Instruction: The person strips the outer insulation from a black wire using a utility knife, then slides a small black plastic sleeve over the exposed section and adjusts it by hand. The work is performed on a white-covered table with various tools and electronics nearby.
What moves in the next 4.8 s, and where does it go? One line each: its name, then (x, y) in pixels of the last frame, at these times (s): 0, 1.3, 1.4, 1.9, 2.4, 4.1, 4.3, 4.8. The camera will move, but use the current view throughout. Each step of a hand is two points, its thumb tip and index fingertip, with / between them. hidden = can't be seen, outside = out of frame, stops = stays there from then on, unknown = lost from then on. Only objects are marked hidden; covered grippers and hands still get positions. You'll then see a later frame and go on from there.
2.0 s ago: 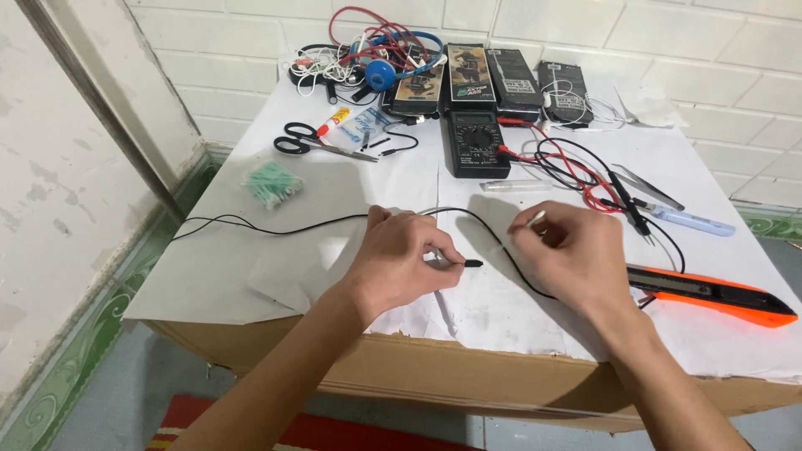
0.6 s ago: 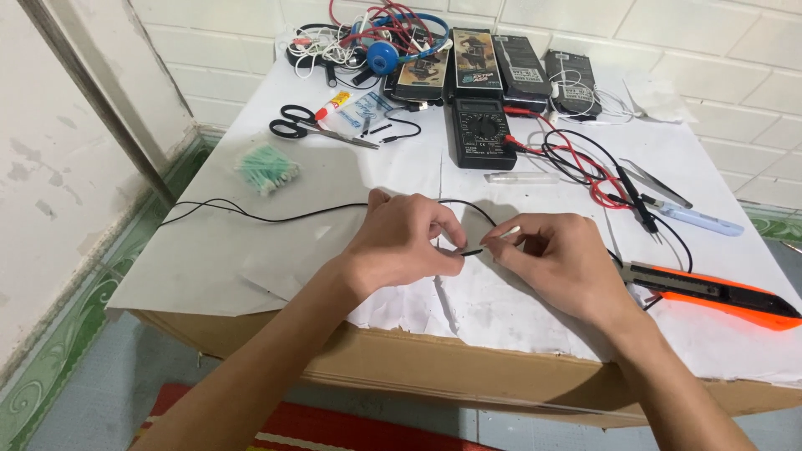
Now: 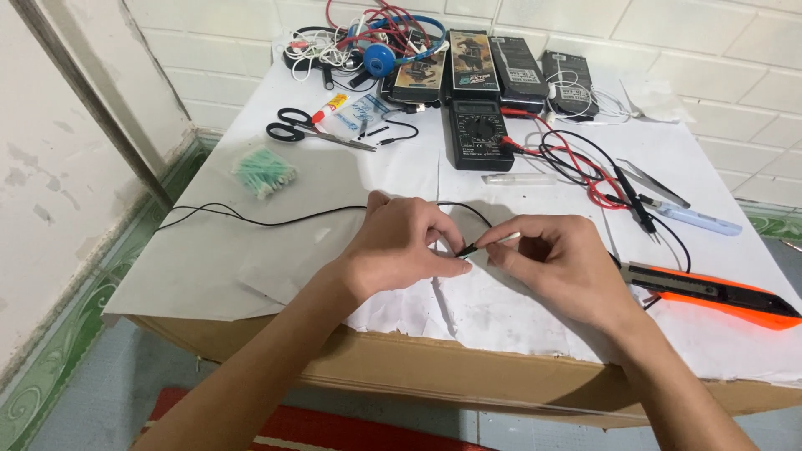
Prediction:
small black plastic sleeve: (466, 251) (459, 262) (459, 262) (459, 262) (467, 264) (449, 264) stops
green cotton swab: (499, 239) (524, 210) (505, 211) (471, 262) (472, 260) (540, 243) stops
left hand: (458, 264)/(462, 254) (417, 254)/(436, 227) (408, 253)/(422, 231) (439, 274)/(441, 254) (453, 272)/(446, 267) (426, 186)/(434, 158) (365, 207)/(371, 183) (338, 302)/(336, 249)
right hand: (498, 262)/(486, 251) (525, 207)/(500, 201) (511, 229)/(498, 217) (500, 274)/(484, 266) (494, 275)/(478, 268) unknown

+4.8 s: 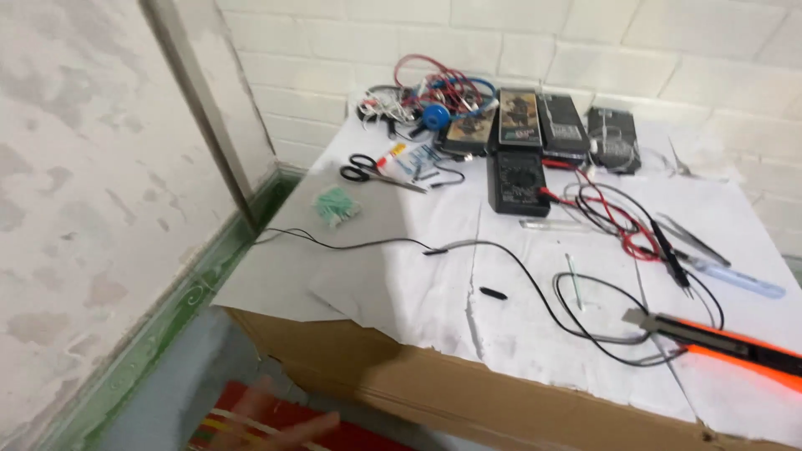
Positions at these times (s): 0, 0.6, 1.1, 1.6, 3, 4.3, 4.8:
black earphone cable: (435, 252) (435, 252) (435, 252) (432, 247) (441, 254) (452, 241) (455, 241)
small black plastic sleeve: (494, 293) (494, 293) (494, 293) (494, 293) hidden (505, 294) (485, 193)
left hand: (393, 310)/(395, 268) (381, 325)/(386, 277) (415, 262)/(425, 235) (425, 264)/(426, 258) (433, 261)/(434, 267) (446, 249)/(448, 254) (448, 246)/(447, 253)

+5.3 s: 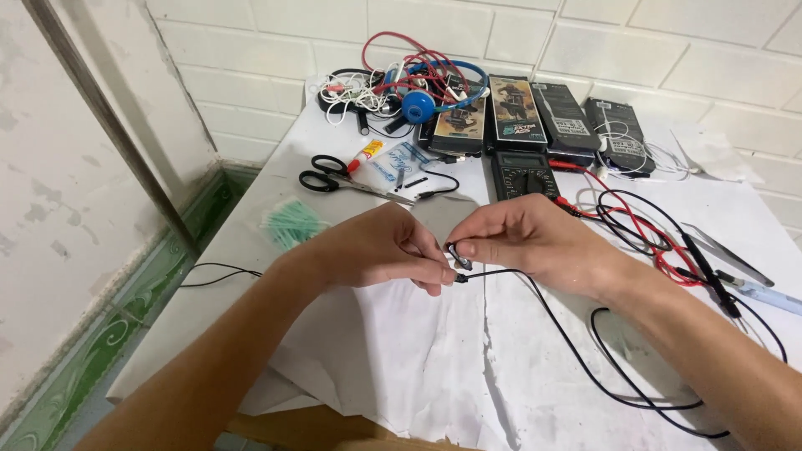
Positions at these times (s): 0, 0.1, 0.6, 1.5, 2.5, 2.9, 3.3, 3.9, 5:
black earphone cable: (460, 278) (458, 278) (455, 275) (457, 273) (456, 276) (457, 275) (456, 282) (455, 283) (453, 253)
small black plastic sleeve: (459, 256) (457, 256) (469, 252) (490, 247) (477, 237) (462, 258) (447, 253) (442, 256) (456, 244)
left hand: (449, 280)/(444, 288) (446, 282)/(444, 289) (446, 279)/(441, 287) (446, 277)/(444, 283) (445, 281)/(444, 286) (441, 281)/(445, 280) (440, 285)/(444, 285) (443, 285)/(445, 283) (436, 256)/(441, 263)
right hand: (467, 255)/(447, 256) (464, 255)/(441, 254) (482, 268)/(483, 266) (497, 252)/(468, 235) (482, 238)/(463, 226) (461, 260)/(447, 241) (480, 221)/(467, 220) (440, 261)/(437, 248) (491, 255)/(474, 251)

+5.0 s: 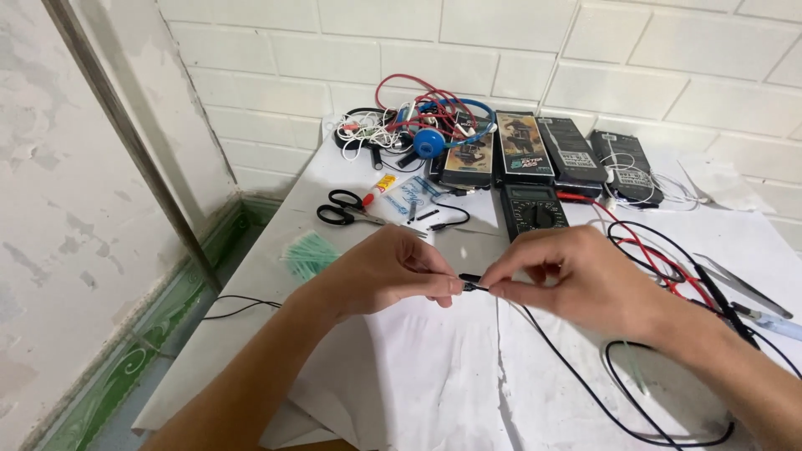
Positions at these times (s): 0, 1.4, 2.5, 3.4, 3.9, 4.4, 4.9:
small black plastic sleeve: (471, 278) (515, 262) (503, 248) (507, 255) (487, 279) stops
left hand: (452, 290)/(457, 295) (453, 302)/(459, 305) (462, 303)/(462, 301) (455, 292)/(458, 295) stops
right hand: (506, 288)/(488, 283) (532, 274)/(507, 252) (515, 253)/(493, 235) (516, 273)/(499, 252) (500, 294)/(488, 276) stops

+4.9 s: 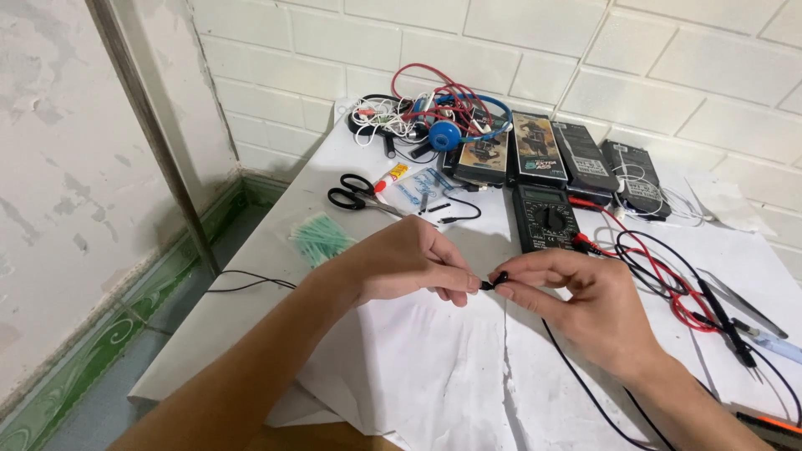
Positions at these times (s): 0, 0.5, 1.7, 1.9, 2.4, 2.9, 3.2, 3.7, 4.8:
black earphone cable: (485, 286) (483, 282) (477, 275) (479, 276) (476, 275) (474, 269) (476, 268) (490, 268) (484, 293)
small black plastic sleeve: (500, 279) (491, 276) (478, 271) (481, 274) (479, 274) (476, 268) (477, 267) (497, 270) (495, 296)
left hand: (473, 291)/(467, 299) (471, 282)/(468, 291) (469, 278)/(476, 282) (470, 284)/(473, 288) (469, 273)/(471, 287) (456, 269)/(466, 282) (458, 264)/(466, 275) (475, 275)/(476, 278) (479, 312)/(473, 283)
right hand: (507, 296)/(503, 278) (502, 294)/(497, 270) (499, 285)/(495, 281) (496, 287)/(495, 288) (499, 285)/(497, 289) (500, 294)/(495, 282) (501, 299)/(494, 289) (506, 297)/(499, 284) (502, 311)/(501, 296)

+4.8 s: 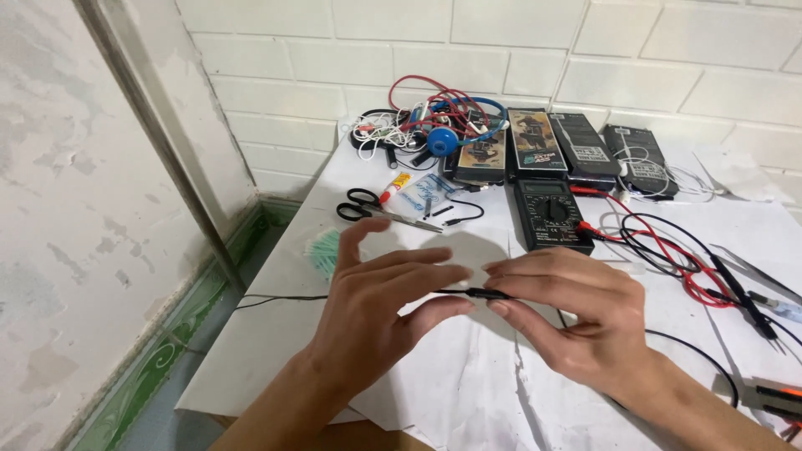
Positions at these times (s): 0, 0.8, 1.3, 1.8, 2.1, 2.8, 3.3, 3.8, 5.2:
black earphone cable: (476, 292) (472, 312) (478, 316) (483, 305) (463, 289) (457, 292) (481, 318) (458, 315) (478, 281)
small black plastic sleeve: (486, 293) (481, 313) (485, 317) (468, 298) (459, 288) (467, 294) (477, 317) hidden (460, 282)
light blue utility knife: (783, 309) (783, 309) (783, 309) (783, 309) (783, 309) (783, 309) (783, 309) (783, 309) (490, 341)
left hand: (472, 310)/(463, 283) (467, 328)/(466, 310) (465, 323)/(461, 319) (454, 308)/(464, 319) (449, 281)/(435, 316) (458, 326)/(451, 297) (445, 314)/(455, 310) (451, 319)/(449, 332) (441, 295)/(460, 265)
right hand: (495, 307)/(492, 293) (489, 327)/(489, 309) (478, 328)/(485, 313) (483, 315)/(501, 337) (475, 316)/(472, 289) (485, 311)/(479, 294) (473, 320)/(483, 309) (480, 316)/(472, 311) (482, 369)/(488, 301)

